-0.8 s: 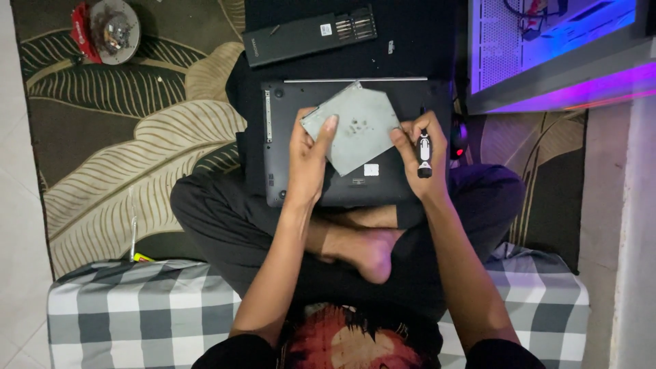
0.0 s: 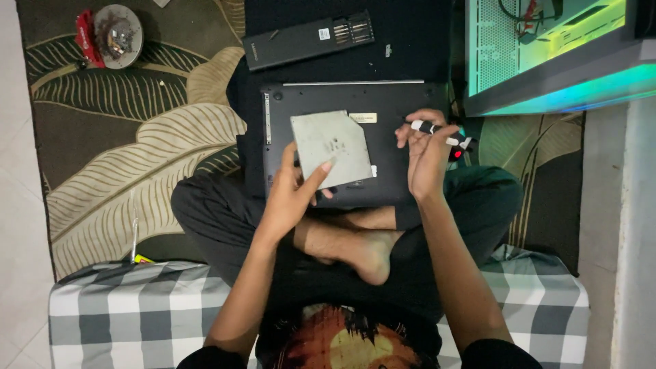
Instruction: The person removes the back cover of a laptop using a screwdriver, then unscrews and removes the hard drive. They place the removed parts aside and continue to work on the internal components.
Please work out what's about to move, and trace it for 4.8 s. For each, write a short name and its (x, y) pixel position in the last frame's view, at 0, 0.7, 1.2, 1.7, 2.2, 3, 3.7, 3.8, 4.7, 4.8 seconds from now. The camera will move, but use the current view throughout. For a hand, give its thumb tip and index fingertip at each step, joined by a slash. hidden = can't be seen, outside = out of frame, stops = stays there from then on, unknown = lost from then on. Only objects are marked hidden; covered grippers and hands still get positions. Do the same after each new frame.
black and white screwdriver: (439, 133) (442, 61) (420, 49) (414, 52) (414, 54) (463, 164) (472, 212) (474, 212) (454, 216) (449, 223)
left hand: (329, 164)/(308, 141) (327, 186)/(292, 134) (322, 149)/(311, 121) (321, 147)/(311, 117) (313, 144)/(307, 120) (366, 195)/(365, 185) (358, 209)/(361, 207) (355, 206)/(360, 204) (347, 202)/(355, 205) (346, 203)/(355, 203)
right hand: (461, 127)/(413, 119) (413, 72)/(479, 43) (400, 56)/(453, 25) (395, 56)/(428, 37) (395, 57)/(429, 37) (437, 166)/(533, 138) (445, 207)/(549, 201) (445, 205)/(555, 199) (408, 219)/(437, 194) (401, 223)/(406, 199)

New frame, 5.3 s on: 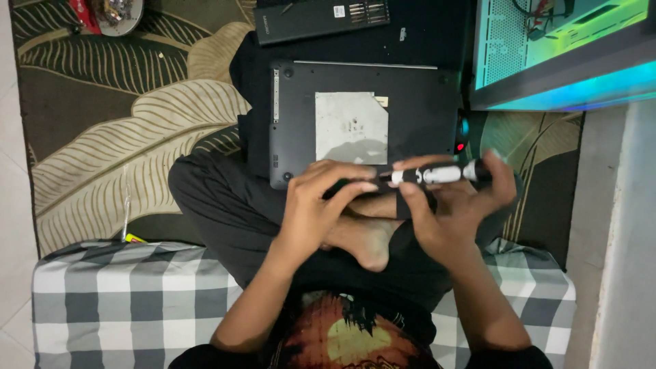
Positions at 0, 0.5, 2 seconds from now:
black and white screwdriver: (435, 175) (431, 95) (405, 105)
left hand: (367, 185)/(373, 177) (366, 168)/(343, 99) (357, 184)/(355, 119)
right hand: (407, 182)/(410, 171) (413, 99)/(477, 73) (390, 114)/(430, 87)

